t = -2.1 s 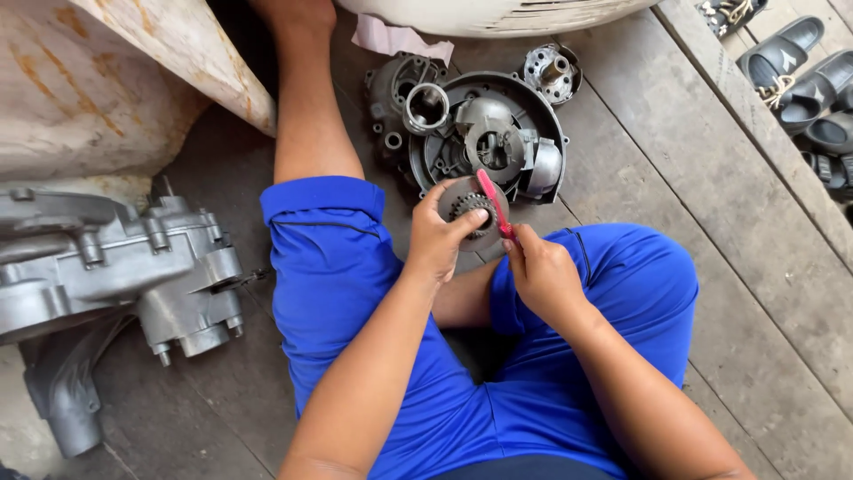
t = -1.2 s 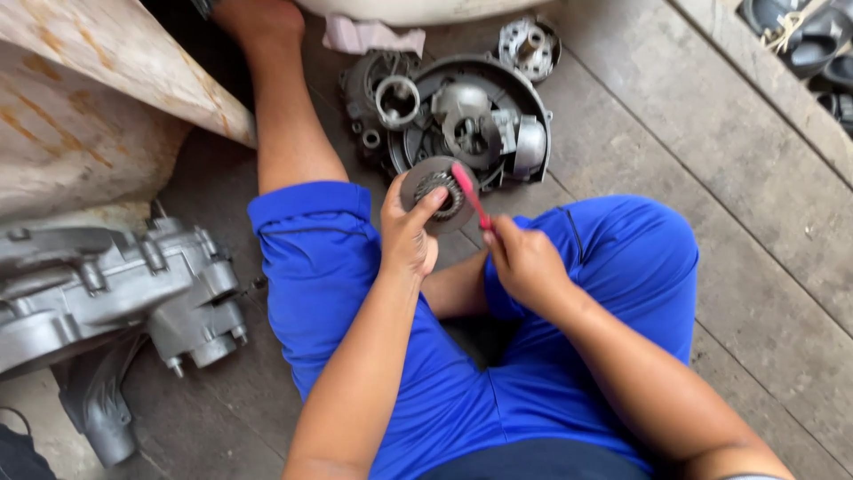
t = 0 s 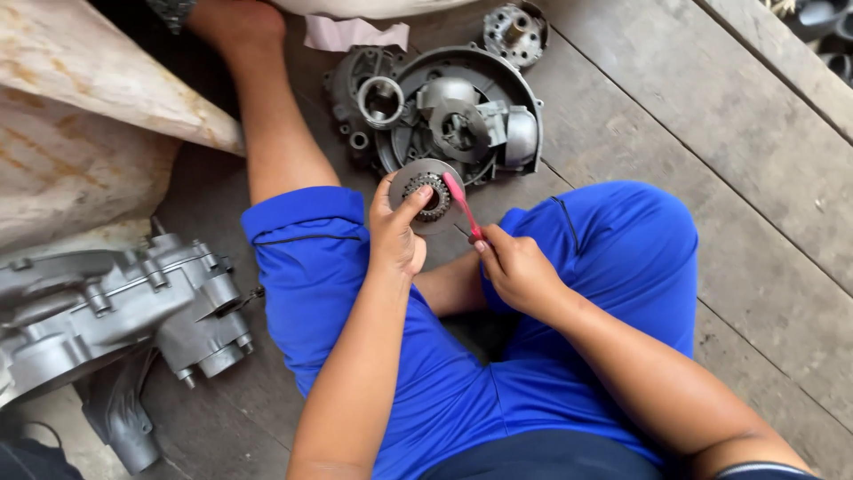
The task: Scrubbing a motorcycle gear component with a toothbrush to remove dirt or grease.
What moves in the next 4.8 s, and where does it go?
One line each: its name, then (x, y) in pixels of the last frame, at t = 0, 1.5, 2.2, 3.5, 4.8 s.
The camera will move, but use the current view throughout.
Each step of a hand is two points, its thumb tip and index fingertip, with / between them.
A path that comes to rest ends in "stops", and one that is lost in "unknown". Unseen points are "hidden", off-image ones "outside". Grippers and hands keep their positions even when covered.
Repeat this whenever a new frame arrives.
pink-red toothbrush: (472, 224) (468, 220) (477, 231) (485, 231) (489, 222)
right hand: (483, 242)/(480, 244) (473, 248)/(476, 253) (480, 250)/(471, 252) (482, 255)/(469, 258) (486, 243)/(473, 248)

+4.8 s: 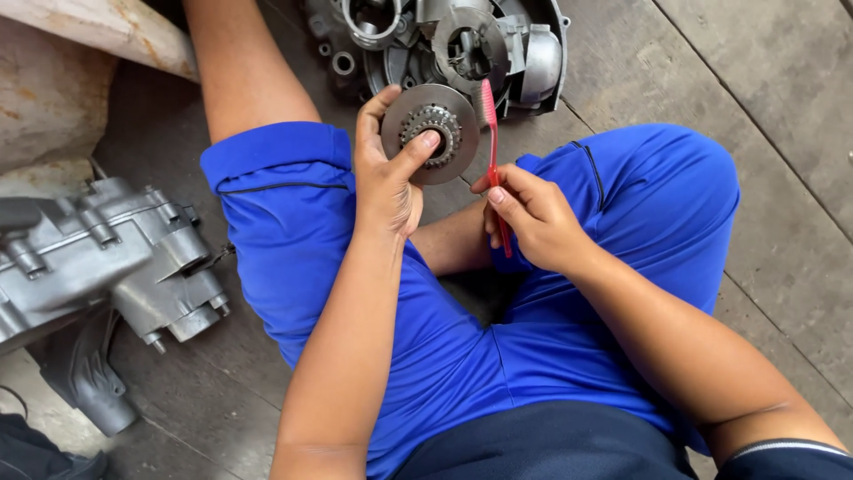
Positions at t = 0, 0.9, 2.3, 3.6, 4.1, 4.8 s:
round metal gear disc: (431, 133) (432, 140) (435, 148) stops
pink-red toothbrush: (493, 168) (479, 185) (494, 173) (484, 196) (490, 197) (481, 195)
left hand: (440, 130)/(393, 98) (440, 136)/(405, 113) (456, 147)/(418, 111) (441, 143)/(410, 116) (451, 154)/(417, 124) (450, 145)/(420, 110)
right hand: (488, 193)/(474, 199) (489, 196)/(474, 202) (500, 194)/(503, 188) (489, 213)/(484, 224) (492, 211)/(493, 228) (477, 214)/(480, 232)

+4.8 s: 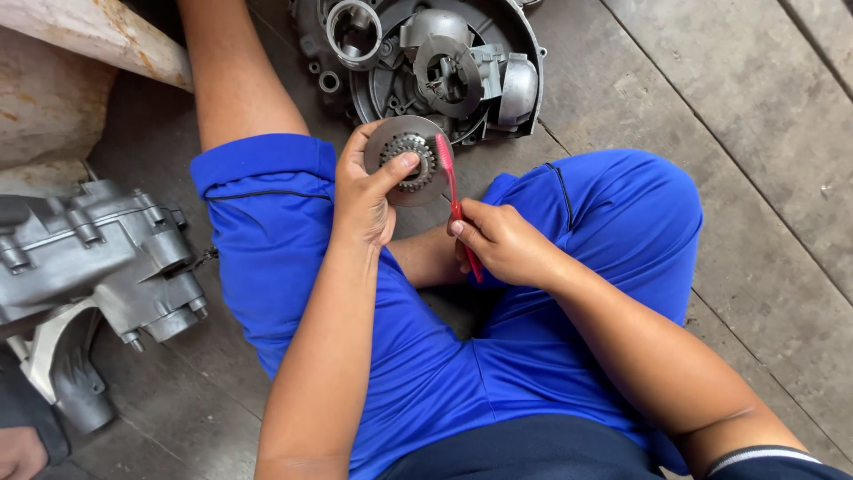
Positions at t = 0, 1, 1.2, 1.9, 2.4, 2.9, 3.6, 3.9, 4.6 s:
round metal gear disc: (407, 160) (398, 162) (412, 170) (393, 166) (392, 155) (419, 176) (411, 160) stops
pink-red toothbrush: (456, 205) (461, 199) (467, 197) (462, 200) (466, 203) (470, 189) (473, 188) (468, 196) (462, 191)
left hand: (422, 158)/(393, 124) (411, 152)/(378, 142) (434, 168)/(402, 147) (401, 164)/(374, 136) (407, 147)/(375, 125) (439, 174)/(404, 139) (421, 142)/(402, 127) (421, 140)/(395, 124) (433, 154)/(399, 127)
right hand: (453, 225)/(457, 241) (468, 221)/(477, 236) (473, 216)/(477, 229) (474, 212)/(485, 221) (474, 216)/(486, 222) (476, 206)/(479, 209) (479, 204)/(468, 209) (475, 207)/(459, 225) (475, 204)/(455, 228)

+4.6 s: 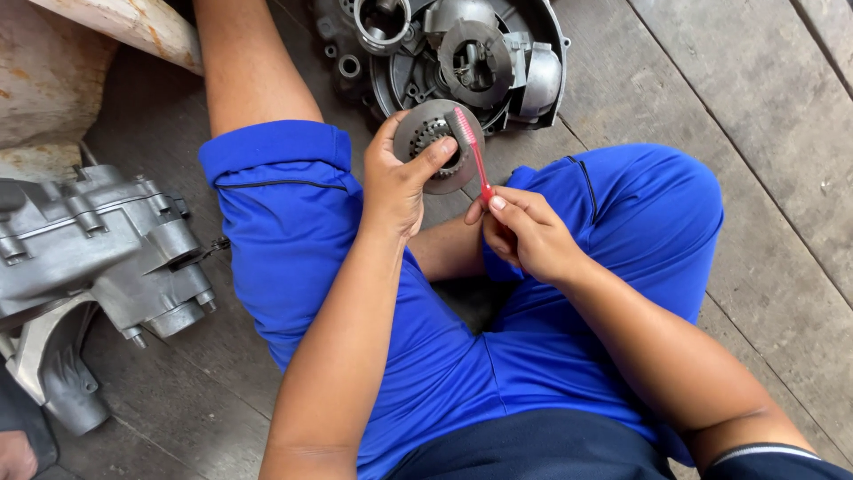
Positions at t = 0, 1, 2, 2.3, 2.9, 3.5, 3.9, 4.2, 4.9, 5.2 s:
pink-red toothbrush: (485, 188) (483, 205) (478, 189) (477, 203) (475, 188) (474, 187) (471, 198) (466, 210) (468, 205) (467, 203)
left hand: (462, 147)/(427, 117) (442, 133)/(408, 108) (451, 147)/(419, 120) (444, 141)/(412, 116) (450, 137)/(416, 116) (443, 143)/(410, 121) (449, 135)/(416, 114) (445, 130)/(415, 119) (442, 136)/(406, 122) (448, 143)/(410, 112)
right hand: (498, 202)/(475, 225) (489, 211)/(469, 234) (485, 208)/(469, 230) (480, 216)/(474, 246) (472, 213)/(472, 241) (470, 215)/(469, 242) (466, 210)/(464, 238) (463, 216)/(459, 237) (464, 221)/(460, 239) (460, 222)/(455, 241)

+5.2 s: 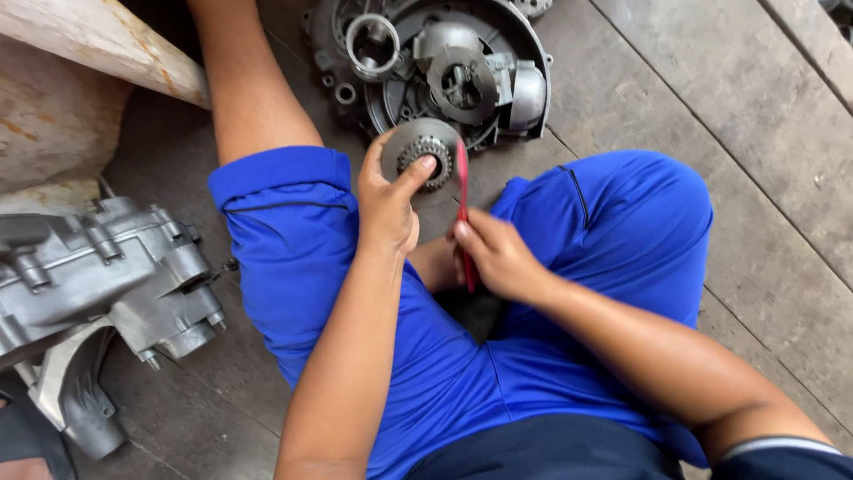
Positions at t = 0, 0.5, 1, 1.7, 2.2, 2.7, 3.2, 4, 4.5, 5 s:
pink-red toothbrush: (464, 213) (454, 235) (454, 222) (455, 231) (455, 224) (463, 208) (466, 224) (464, 235) (473, 197) (471, 215)
left hand: (440, 157)/(403, 128) (433, 137)/(396, 123) (442, 154)/(399, 128) (451, 159)/(413, 130) (453, 161)/(418, 143) (448, 161)/(416, 150) (438, 151)/(410, 137) (453, 156)/(420, 134) (449, 165)/(415, 142) (451, 163)/(415, 138)
right hand: (458, 232)/(455, 251) (454, 238)/(445, 253) (450, 238)/(446, 252) (441, 245)/(437, 259) (449, 233)/(447, 249) (459, 233)/(449, 247) (460, 241)/(451, 264) (470, 235)/(448, 263) (466, 217)/(452, 236) (455, 239)/(458, 266)

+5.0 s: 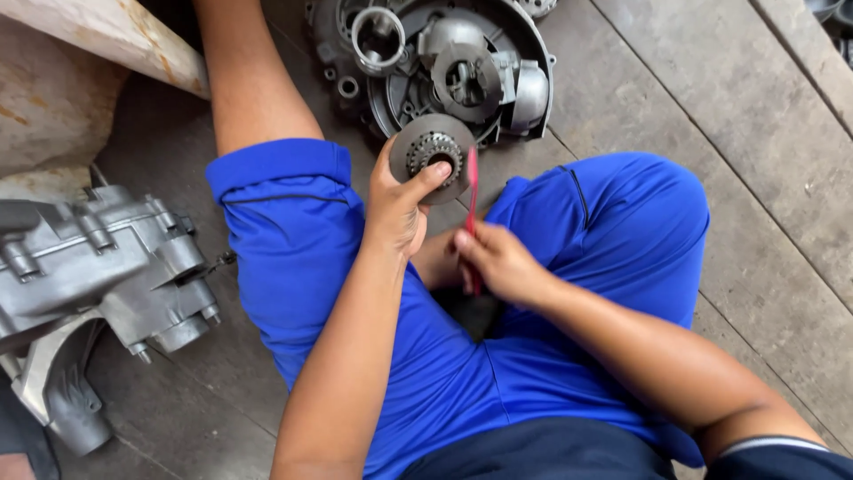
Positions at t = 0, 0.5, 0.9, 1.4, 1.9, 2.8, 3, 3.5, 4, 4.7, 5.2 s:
round metal gear disc: (433, 159) (431, 168) (433, 172) (433, 169) (428, 165) (427, 173) (428, 170) (427, 190) (440, 212) (458, 219) (455, 195)
pink-red toothbrush: (472, 219) (469, 234) (472, 222) (468, 226) (458, 248) (458, 241) (461, 229) (480, 204) (505, 191) (511, 182) (502, 174)
left hand: (455, 167)/(418, 141) (454, 163)/(424, 141) (457, 175)/(422, 148) (450, 167)/(415, 136) (446, 152)/(409, 134) (444, 161)/(411, 143) (442, 158)/(408, 141) (447, 197)/(424, 149) (458, 218)/(451, 172) (467, 235)/(470, 197) (473, 207)/(456, 159)
right hand: (455, 243)/(458, 270) (458, 238)/(457, 266) (451, 252)/(455, 277) (450, 246)/(449, 268) (441, 254)/(444, 288) (443, 250)/(445, 280) (450, 237)/(451, 265) (477, 226)/(487, 238) (524, 192)/(535, 194) (545, 173)/(543, 187) (519, 191)/(536, 182)

